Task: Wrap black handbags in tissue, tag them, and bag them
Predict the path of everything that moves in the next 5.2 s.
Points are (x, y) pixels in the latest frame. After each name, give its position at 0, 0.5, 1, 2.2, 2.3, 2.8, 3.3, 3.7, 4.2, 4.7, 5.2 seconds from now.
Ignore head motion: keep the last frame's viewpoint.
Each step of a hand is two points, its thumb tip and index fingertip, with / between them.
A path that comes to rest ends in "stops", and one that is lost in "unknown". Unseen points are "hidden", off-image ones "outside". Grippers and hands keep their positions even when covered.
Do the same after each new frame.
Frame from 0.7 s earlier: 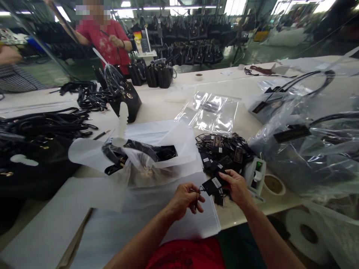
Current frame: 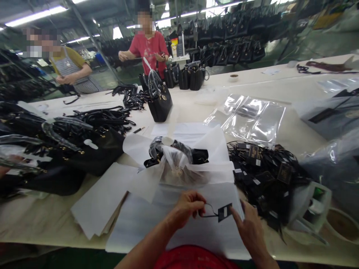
black hang tag with string: (225, 212) (175, 215) (161, 179) hidden hidden hidden (158, 193) (164, 184) (163, 181) (162, 168) (163, 164)
left hand: (205, 206)/(206, 203) (170, 191)/(174, 192) (158, 166)/(160, 159) (156, 161)/(158, 164) (156, 163)/(155, 167) (157, 167)/(154, 173) (156, 177)/(155, 180) (154, 180)/(155, 183) (154, 185)/(155, 185) (153, 188)/(157, 186) (156, 177)/(161, 177)
right hand: (231, 208)/(234, 202) (174, 199)/(174, 205) (159, 162)/(162, 163) (163, 165)/(163, 161) (165, 166)/(163, 164) (166, 167)/(162, 166) (164, 184)/(168, 174) (156, 188)/(160, 186) (158, 189)/(158, 185) (157, 171)/(160, 169) (160, 175)/(160, 183)

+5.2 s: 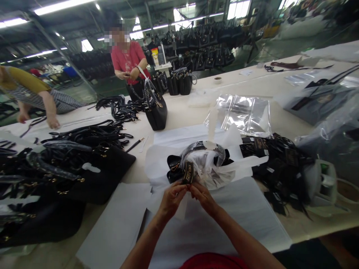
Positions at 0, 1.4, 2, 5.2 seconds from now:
black hang tag with string: (188, 173) (200, 218) (201, 217) hidden
left hand: (186, 189)/(190, 188) (196, 237)/(204, 236) (180, 197)/(180, 195) unknown
right hand: (190, 187)/(190, 195) (190, 196)/(192, 196) (196, 195)/(196, 199) outside

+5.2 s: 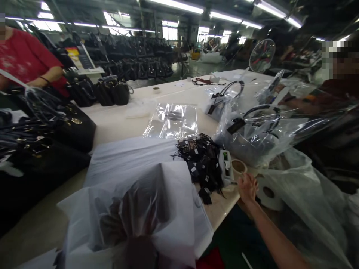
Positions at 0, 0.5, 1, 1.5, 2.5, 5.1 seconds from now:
black handbag in white tissue: hidden (152, 213) (141, 198) (127, 179) stops

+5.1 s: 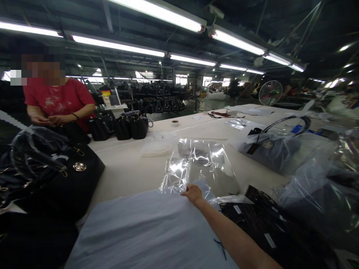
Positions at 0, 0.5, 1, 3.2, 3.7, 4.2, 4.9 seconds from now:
clear plastic bag: hidden (191, 183) (152, 220) (152, 235) (150, 247) (146, 264) outside

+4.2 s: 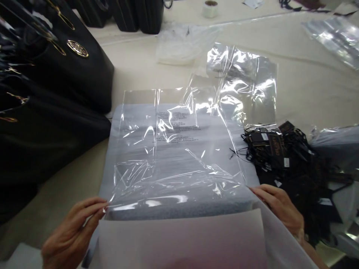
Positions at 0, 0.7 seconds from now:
white paper sheet: (182, 242) (183, 263)
left hand: (101, 213)/(102, 209) (112, 222)/(93, 223)
right hand: (255, 202)/(250, 192) (252, 215)/(260, 207)

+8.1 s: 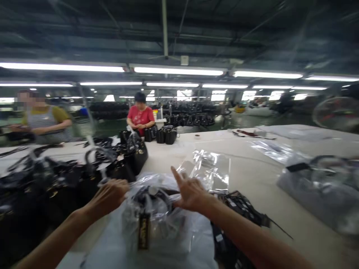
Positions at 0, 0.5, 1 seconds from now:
black handbag in white tissue: (159, 218) (186, 191) (296, 181)
clear plastic bag: (159, 208) (178, 180) (289, 172)
right hand: (176, 205)/(172, 177) (196, 163)/(195, 165) (322, 149)/(318, 153)

